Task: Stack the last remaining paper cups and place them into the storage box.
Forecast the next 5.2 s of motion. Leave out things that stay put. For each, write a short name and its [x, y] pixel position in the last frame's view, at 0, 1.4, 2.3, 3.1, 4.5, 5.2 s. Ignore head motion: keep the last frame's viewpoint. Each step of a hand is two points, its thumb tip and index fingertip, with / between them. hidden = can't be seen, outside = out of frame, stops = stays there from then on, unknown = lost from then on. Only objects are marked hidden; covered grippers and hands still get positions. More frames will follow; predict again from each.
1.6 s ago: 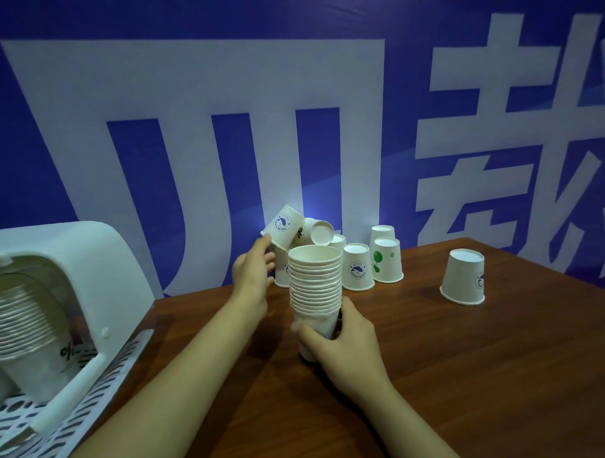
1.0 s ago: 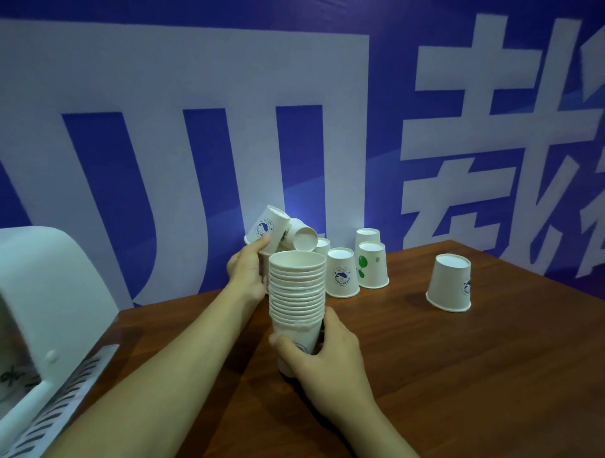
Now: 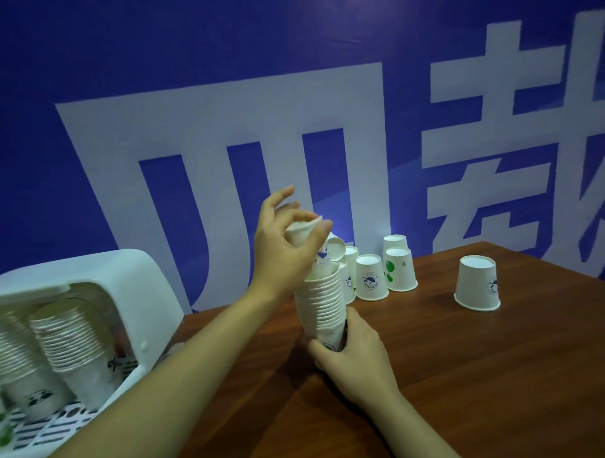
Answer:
tall stack of paper cups: [321, 304] [322, 303] [324, 307] [319, 316] [33, 378] outside
paper cup with percent sign: [335, 247] [325, 235] [321, 258] hidden hidden hidden
left hand: [332, 224]/[319, 215] [338, 232]/[325, 243] [316, 252]/[299, 238] [320, 301]/[307, 275] [22, 352]/[27, 372] outside
right hand: [311, 342]/[327, 330] [309, 337]/[330, 323] [311, 338]/[329, 324] [303, 341]/[312, 326] [270, 388]/[273, 392] [270, 390]/[275, 393]

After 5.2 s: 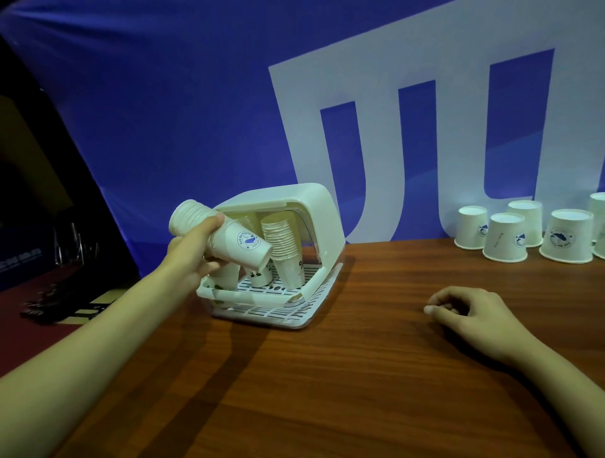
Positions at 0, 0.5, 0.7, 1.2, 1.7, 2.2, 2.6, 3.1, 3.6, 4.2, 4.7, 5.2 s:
tall stack of paper cups: [222, 236] [242, 244] [248, 239] [264, 252] [252, 255] [247, 262] [253, 260] [261, 265] stops
paper cup with blue logo and lettering: [506, 237] [506, 237] [506, 237] [506, 237] [506, 237] [506, 237] [506, 237] [506, 237] [506, 237] [506, 237] [503, 241] [462, 282]
stack of paper cups with green print: [225, 274] [225, 274] [225, 274] [225, 274] [225, 274] [225, 274] [225, 274] [212, 258] [223, 257] [223, 260] hidden hidden
left hand: [226, 216]/[214, 230] [251, 229]/[235, 237] [253, 224]/[240, 234] [260, 231]/[258, 244] [273, 262]/[255, 248] [267, 265]/[249, 255] [270, 266]/[254, 258] [226, 256]/[170, 233] [240, 261]/[204, 246] [494, 288]/[482, 262] [497, 251]/[522, 220] [484, 298]/[451, 295]
right hand: [425, 310]/[429, 313] [423, 310]/[427, 312] [426, 309]/[429, 312] [425, 310]/[429, 313] [424, 310]/[428, 313] [425, 310]/[428, 313] [424, 311]/[429, 314] [424, 312]/[428, 314] [424, 312]/[427, 314] [547, 277]/[531, 280] [538, 273]/[526, 281] [518, 271]/[510, 280]

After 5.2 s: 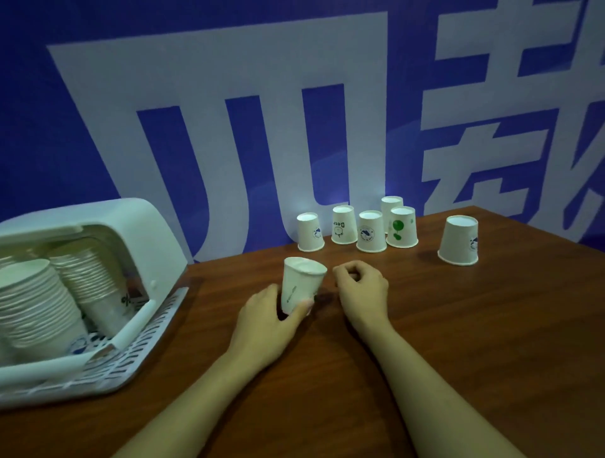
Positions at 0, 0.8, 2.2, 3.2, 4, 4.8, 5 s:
paper cup with blue logo and lettering: [301, 285] [306, 295] [305, 295] [290, 295] stops
paper cup with blue logo: [459, 240] [456, 234] [291, 211] [274, 273] hidden hidden hidden
paper cup with blue logo: [371, 231] [371, 231] [371, 231] [371, 231] [364, 232] [316, 205] [283, 226]
left hand: [315, 298]/[291, 300] [328, 314]/[308, 301] [327, 315]/[308, 299] [316, 308]/[286, 278] [312, 301]/[289, 281] stops
right hand: [338, 268]/[334, 277] [423, 244]/[490, 233] [287, 222]/[312, 212] [276, 270]/[285, 230] [359, 249]/[371, 219] [307, 206]/[320, 201] [280, 237]/[289, 196]

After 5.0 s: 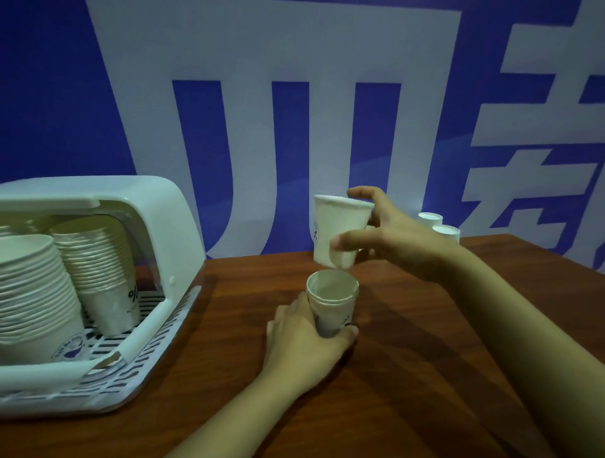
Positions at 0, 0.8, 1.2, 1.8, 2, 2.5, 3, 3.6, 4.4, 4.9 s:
paper cup with blue logo: [338, 230] [324, 286] hidden hidden hidden hidden hidden hidden hidden hidden
paper cup with green print: [446, 234] [446, 234] [446, 234] [460, 245] [436, 245] [417, 243] [423, 253] [334, 268] hidden hidden
paper cup with blue logo: [338, 241] [338, 241] [338, 241] [338, 241] [338, 241] [338, 241] [338, 241] [338, 241] [338, 241] [354, 253]
left hand: [355, 322]/[330, 295] [354, 320]/[326, 293] [354, 320]/[329, 297] [354, 320]/[330, 296] [356, 320]/[329, 293] [355, 318]/[329, 290] [355, 323]/[328, 293] [356, 324]/[331, 303] [348, 316]/[317, 290] [348, 315]/[318, 292]
right hand: [332, 243]/[342, 196] [325, 255]/[315, 256] [431, 257]/[451, 231] [456, 239]/[468, 241] [428, 251]/[452, 228] [409, 256]/[423, 246] [397, 260]/[421, 237] [320, 273]/[309, 212] [337, 260]/[342, 221] [340, 258]/[364, 253]

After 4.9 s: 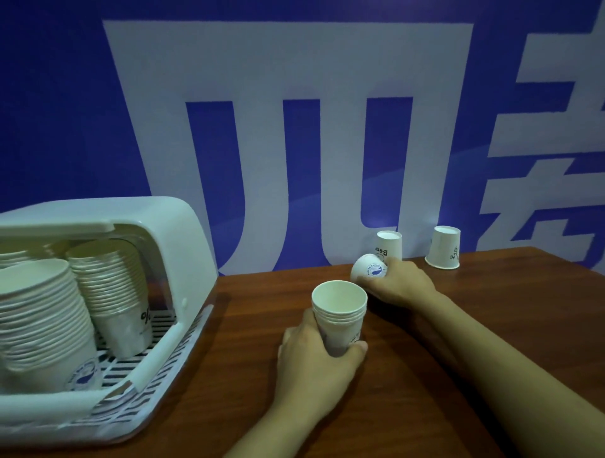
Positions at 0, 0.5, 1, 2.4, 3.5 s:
paper cup with blue logo and lettering: [340, 335] [336, 333] [324, 327] [332, 331] [334, 332]
paper cup with blue logo: [369, 270] [367, 229] [318, 285] hidden hidden
paper cup with bear print: [389, 246] [389, 246] [389, 246] [387, 252] [347, 223]
left hand: [366, 339]/[333, 313] [365, 340]/[332, 314] [351, 334]/[322, 310] [356, 337]/[327, 307] [358, 337]/[327, 305]
right hand: [354, 275]/[379, 269] [348, 232]/[371, 202] [309, 305]/[305, 232] [384, 261]/[393, 239] [351, 231]/[371, 208]

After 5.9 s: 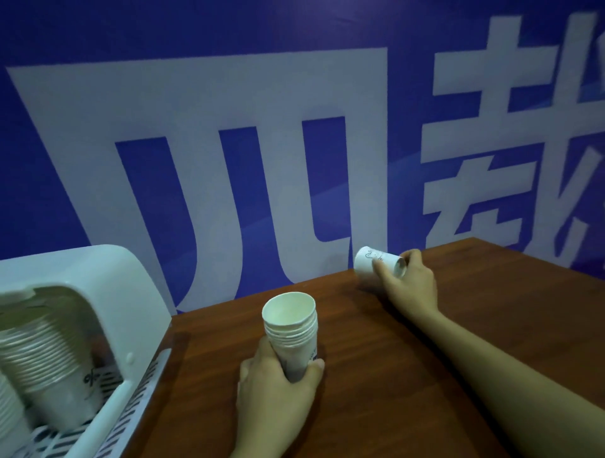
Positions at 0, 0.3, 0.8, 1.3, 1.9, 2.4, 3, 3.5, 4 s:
paper cup with blue logo and lettering: hidden [298, 363] [345, 391] [343, 385] [288, 394] outside outside outside outside
paper cup with black drawing: hidden [377, 300] [346, 276] [338, 317] hidden hidden hidden hidden hidden
white plastic storage box: [76, 349] [76, 349] [76, 349] [76, 349] [76, 349] [76, 349] [76, 349] [76, 349] [94, 354]

